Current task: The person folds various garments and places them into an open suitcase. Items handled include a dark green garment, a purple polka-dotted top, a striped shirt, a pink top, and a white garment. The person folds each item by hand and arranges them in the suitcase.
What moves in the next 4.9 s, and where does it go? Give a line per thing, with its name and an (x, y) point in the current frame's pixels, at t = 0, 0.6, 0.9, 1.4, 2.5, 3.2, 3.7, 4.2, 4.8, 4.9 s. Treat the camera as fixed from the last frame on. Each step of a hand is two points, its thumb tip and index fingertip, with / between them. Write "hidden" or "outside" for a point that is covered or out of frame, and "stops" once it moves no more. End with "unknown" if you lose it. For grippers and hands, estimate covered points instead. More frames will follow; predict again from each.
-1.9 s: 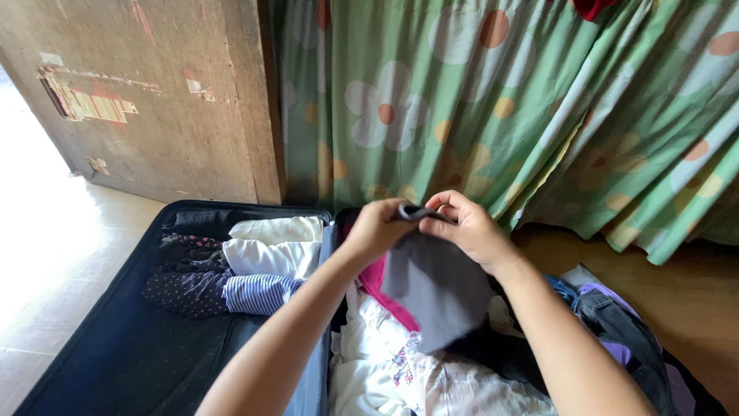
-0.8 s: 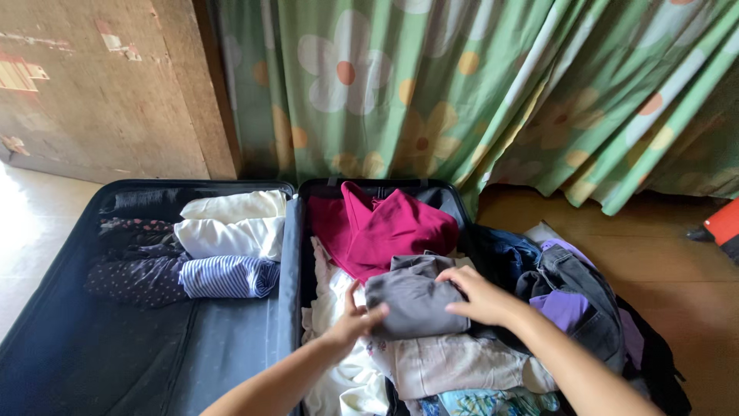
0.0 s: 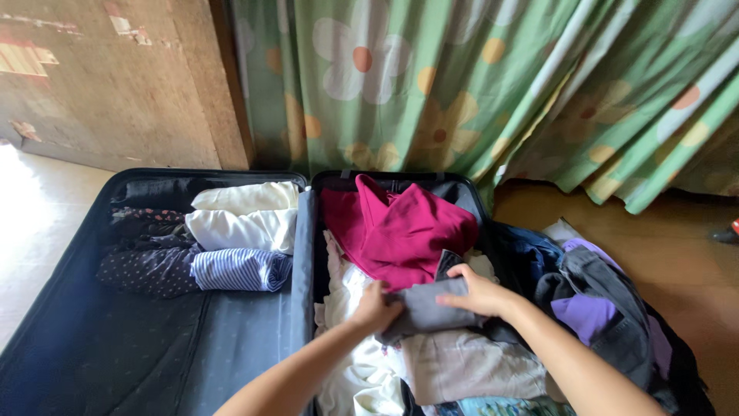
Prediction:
grey garment: (430, 307) (242, 282) (78, 245) (138, 319) (144, 280) (145, 286) (147, 273) (139, 276) (129, 294) (129, 294)
blue and white striped shirt: (240, 269) (240, 269) (240, 269) (240, 269) (240, 269) (256, 243) (256, 247) (249, 253) (243, 255) (243, 255)
left hand: (402, 308)/(389, 284) (302, 268)/(300, 254) (143, 255)/(137, 234) (169, 325)/(186, 309) (168, 300)/(161, 278) (185, 304)/(190, 281) (190, 280)/(193, 255) (190, 292)/(194, 264) (187, 303)/(209, 259) (194, 306)/(215, 265)
right hand: (444, 299)/(451, 277) (312, 255)/(308, 224) (198, 282)/(203, 246) (164, 360)/(146, 345) (217, 331)/(182, 313) (243, 279)/(216, 256) (244, 286)/(221, 257) (240, 283)/(217, 256) (269, 285)/(245, 256) (270, 287)/(247, 256)

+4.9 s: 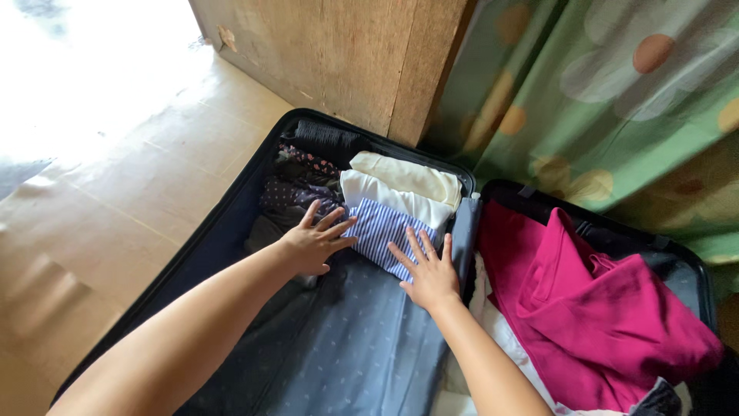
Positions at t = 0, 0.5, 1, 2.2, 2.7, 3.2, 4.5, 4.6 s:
grey garment: (275, 243) (275, 243) (275, 243) (275, 243) (292, 232) (298, 214) (294, 207) (293, 210)
left hand: (324, 272)/(356, 238) (357, 270)/(369, 228) (344, 298)/(344, 249) (275, 289)/(260, 275) (300, 246)/(285, 243) (330, 248)/(333, 227) (330, 236)/(307, 201) (328, 238)/(306, 201)
right hand: (403, 285)/(391, 242) (397, 284)/(392, 238) (396, 279)/(395, 229) (407, 287)/(412, 248) (417, 286)/(426, 248) stops

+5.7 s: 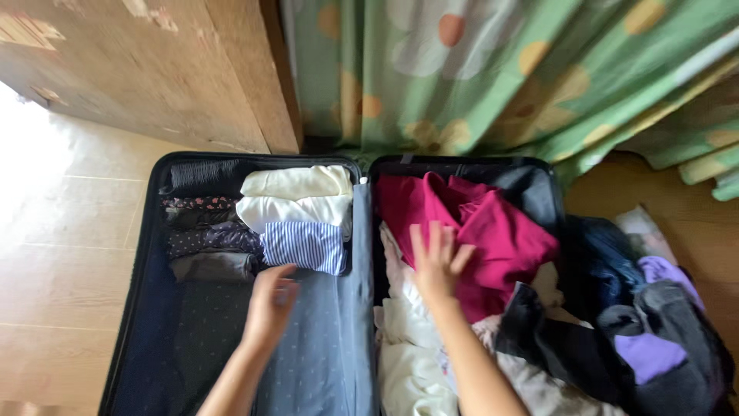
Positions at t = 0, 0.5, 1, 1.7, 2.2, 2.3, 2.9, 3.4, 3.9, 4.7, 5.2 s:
magenta top: (468, 237) (489, 241) (449, 294) (438, 312) (436, 317) (449, 310) (467, 175) (434, 203) (381, 207) (334, 253) (287, 224)
left hand: (293, 290)/(291, 269) (473, 287)/(478, 230) (495, 299)/(476, 289) (501, 339)/(516, 300) (439, 256)/(446, 222) (395, 248)/(400, 217) outside/(564, 34) unknown
right hand: (409, 273)/(415, 231) (567, 276)/(546, 265) (571, 307)/(578, 308) (476, 347)/(497, 313) (532, 275)/(539, 248) (540, 262)/(550, 241) (599, 102)/(654, 61) (523, 191)/(463, 174) (431, 196)/(424, 136) (360, 187)/(342, 177) (429, 255)/(419, 252)

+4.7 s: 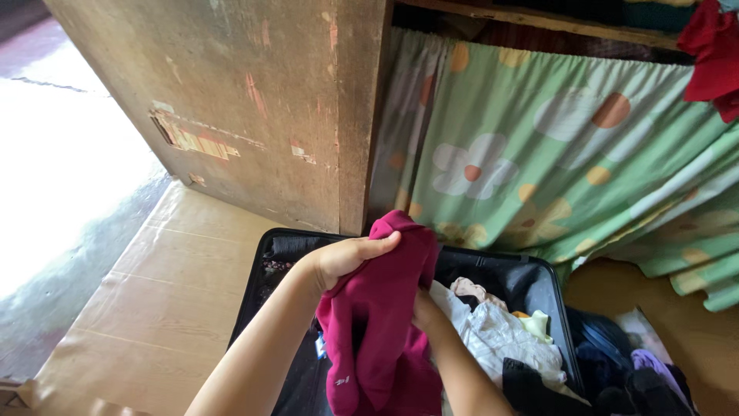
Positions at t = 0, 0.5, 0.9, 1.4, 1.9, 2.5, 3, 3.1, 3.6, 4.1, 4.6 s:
magenta top: (379, 318) (353, 295) (507, 235) (497, 351) (464, 357) (471, 359) (459, 401) (459, 403) (455, 391) (451, 375) (470, 387)
left hand: (394, 235)/(413, 259) (306, 180)/(341, 184) (411, 118)/(419, 122) (399, 328)/(407, 317) (382, 351)/(372, 329) (379, 329)/(375, 336) outside outside (383, 403)/(367, 389) outside/(372, 412) outside/(360, 414)
right hand: (399, 275)/(387, 264) (446, 327)/(439, 323) (734, 197)/outside (661, 392)/(642, 389) outside/(559, 415) (620, 403)/(614, 403) outside outside (447, 345)/(450, 334) (462, 283)/(459, 283) (599, 377)/(586, 372)

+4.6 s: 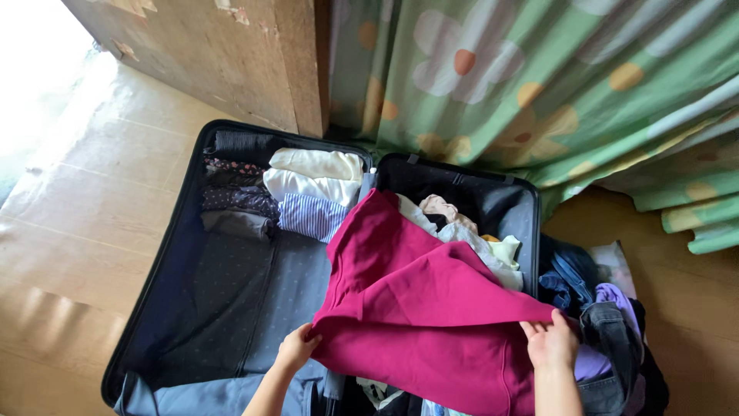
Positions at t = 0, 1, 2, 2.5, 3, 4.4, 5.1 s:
magenta top: (427, 306) (440, 304) (505, 286) (563, 221) (541, 215) (599, 271) (527, 187)
left hand: (321, 334)/(315, 324) (370, 294)/(377, 278) (440, 227)/(436, 228) (619, 136)/(601, 134) (581, 148)/(598, 126) (471, 263)/(473, 243) (315, 152)/(313, 145)
right hand: (558, 305)/(547, 300) (464, 314)/(463, 294) (629, 278)/(634, 262) (655, 153)/(641, 149) (616, 189)/(702, 120) outside outside

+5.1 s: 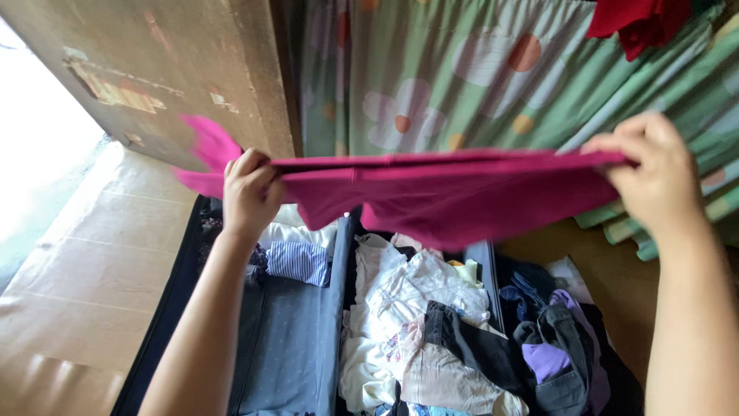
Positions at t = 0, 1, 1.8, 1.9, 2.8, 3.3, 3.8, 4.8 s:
magenta top: (427, 191) (405, 323) (395, 319) (405, 317) (427, 317) (426, 313) (452, 321) (446, 314)
left hand: (279, 186)/(276, 180) (302, 368)/(300, 360) (286, 303)/(277, 294) (317, 285)/(312, 283) (366, 309)/(340, 308) (357, 292)/(344, 281) (465, 280)/(460, 258) (442, 378)/(469, 351)
right hand: (611, 174)/(590, 155) (319, 371)/(317, 349) (354, 396)/(355, 382) (357, 388)/(362, 378) (385, 385)/(384, 375) (375, 394)/(394, 359) (473, 377)/(467, 370) (501, 371)/(506, 365)

